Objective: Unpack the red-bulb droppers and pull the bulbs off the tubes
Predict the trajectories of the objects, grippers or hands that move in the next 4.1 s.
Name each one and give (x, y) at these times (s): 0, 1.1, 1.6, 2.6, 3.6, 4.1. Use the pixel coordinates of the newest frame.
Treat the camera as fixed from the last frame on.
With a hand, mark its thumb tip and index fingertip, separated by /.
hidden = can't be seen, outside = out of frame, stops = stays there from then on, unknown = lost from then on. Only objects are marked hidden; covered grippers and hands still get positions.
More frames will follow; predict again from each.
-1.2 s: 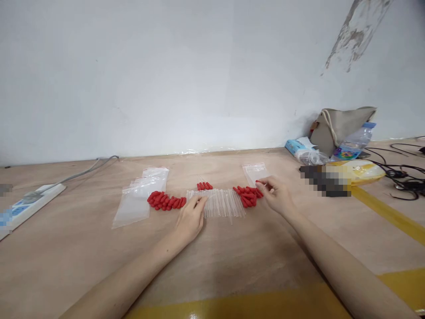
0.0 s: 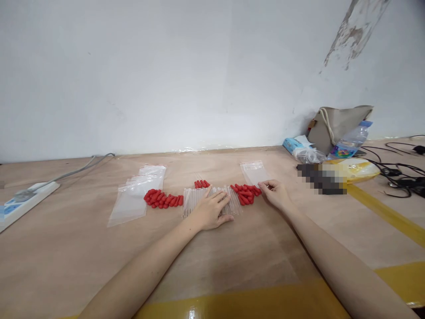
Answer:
red rubber bulb: (196, 184) hidden (225, 214) (224, 229) (261, 179) (256, 182)
clear dropper tube: hidden (199, 164) (214, 205) (215, 228) (219, 196) (222, 197)
left hand: (234, 219)/(234, 199) (205, 176)/(208, 179) (215, 209)/(212, 202) (215, 227)/(217, 227) (219, 196)/(222, 198) (227, 196)/(226, 193)
right hand: (259, 183)/(259, 188) (256, 184)/(254, 184) (225, 217)/(227, 218) (227, 228)/(234, 232) (260, 182)/(261, 180) (256, 185)/(255, 182)

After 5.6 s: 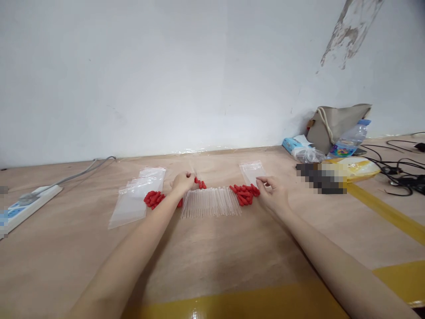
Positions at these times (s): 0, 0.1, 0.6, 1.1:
clear dropper with red bulb: (195, 175) (195, 172) (217, 207) (217, 219)
left hand: (196, 176)/(197, 182) (197, 180)/(200, 187) (214, 208)/(207, 194) (215, 220)/(218, 218)
right hand: (258, 182)/(255, 181) (249, 188)/(246, 186) (227, 211)/(224, 209) (225, 219)/(225, 219)

